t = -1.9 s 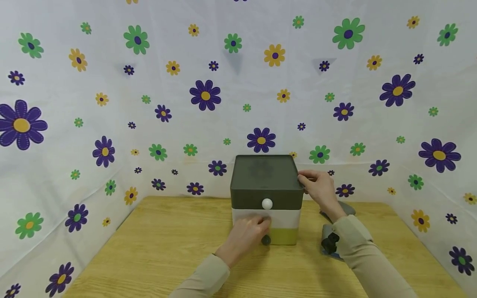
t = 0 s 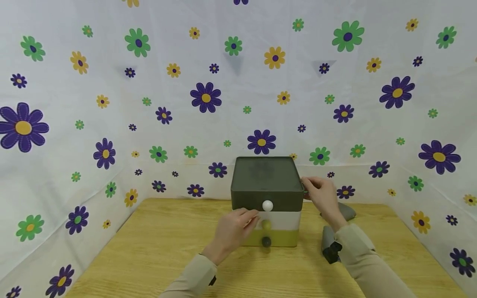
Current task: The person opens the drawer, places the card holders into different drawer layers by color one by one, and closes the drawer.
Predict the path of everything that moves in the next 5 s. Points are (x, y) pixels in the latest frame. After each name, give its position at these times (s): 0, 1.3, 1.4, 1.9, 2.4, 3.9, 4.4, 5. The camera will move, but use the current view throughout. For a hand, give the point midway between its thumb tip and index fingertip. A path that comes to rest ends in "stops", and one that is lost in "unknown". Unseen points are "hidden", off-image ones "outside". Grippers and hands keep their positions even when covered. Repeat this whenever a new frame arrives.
yellow-green drawer with dark knob: (266, 238) (266, 238) (266, 238) (266, 238) (263, 238) (267, 251) (267, 256) (269, 260)
left hand: (251, 213) (235, 184) stops
right hand: (290, 177) (287, 218) (283, 220) (265, 234) (259, 237) (255, 262) (252, 280) (256, 288)

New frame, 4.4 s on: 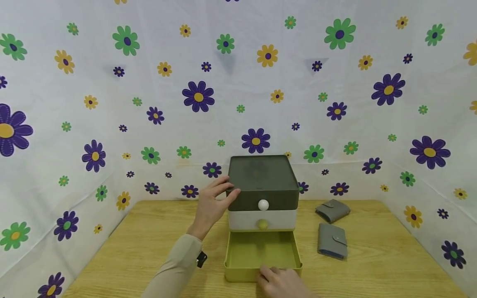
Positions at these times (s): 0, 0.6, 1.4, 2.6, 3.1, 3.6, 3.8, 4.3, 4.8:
right hand: (249, 280) (253, 289) (252, 283) (292, 224) (307, 221) (315, 228) (315, 229) (309, 232) (312, 233)

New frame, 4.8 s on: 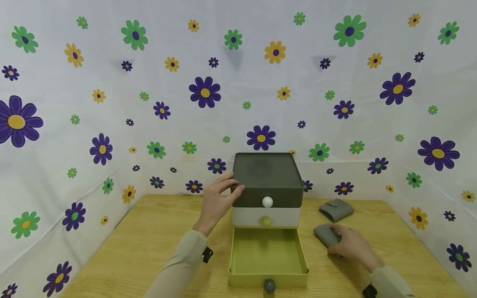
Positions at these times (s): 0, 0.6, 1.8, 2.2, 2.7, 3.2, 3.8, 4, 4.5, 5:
gray card holder: (329, 237) (320, 233) (305, 243) (291, 247) (273, 247) (254, 255) (253, 262) stops
right hand: (315, 231) (309, 230) (293, 236) (280, 240) (264, 242) (248, 250) (245, 240) (248, 239) (259, 233) (274, 220)

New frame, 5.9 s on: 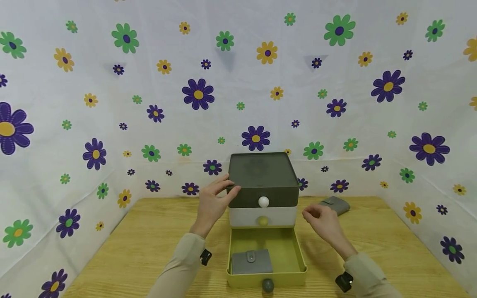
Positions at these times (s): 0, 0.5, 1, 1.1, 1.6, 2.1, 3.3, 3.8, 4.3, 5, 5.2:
gray card holder: (335, 205) (335, 205) (335, 205) (335, 205) (336, 204) (336, 204) (333, 210) (331, 211) (327, 213) (317, 207) (319, 206)
right hand: (292, 208) (295, 211) (305, 208) (306, 206) (307, 207) (304, 208) (319, 215) (321, 218) (317, 217) (309, 209) (311, 208)

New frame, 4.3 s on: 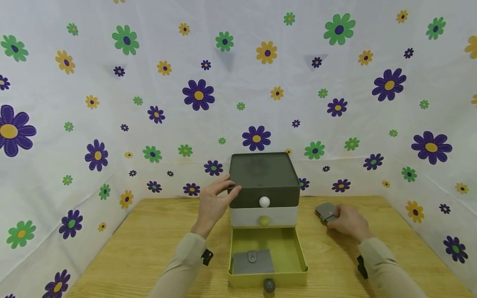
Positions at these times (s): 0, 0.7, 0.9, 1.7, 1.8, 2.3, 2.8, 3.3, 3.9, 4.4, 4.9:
gray card holder: (328, 213) (319, 206) (320, 206) (317, 222) (317, 225) (310, 236) (296, 235) (285, 237) (270, 249) (271, 249) (269, 245)
right hand: (319, 217) (311, 209) (312, 208) (314, 221) (313, 223) (307, 231) (293, 232) (283, 234) (269, 244) (267, 237) (267, 237)

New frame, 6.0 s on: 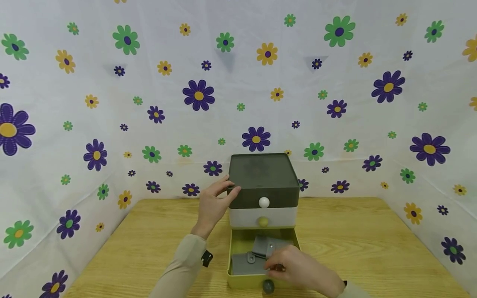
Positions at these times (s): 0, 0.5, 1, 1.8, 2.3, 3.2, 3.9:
yellow-green drawer with dark knob: (265, 258) (265, 258) (266, 258) (264, 251) (263, 246) (260, 237) (259, 236)
right hand: (255, 265) (258, 281) (259, 287) (258, 265) (256, 251) (258, 237) (256, 236)

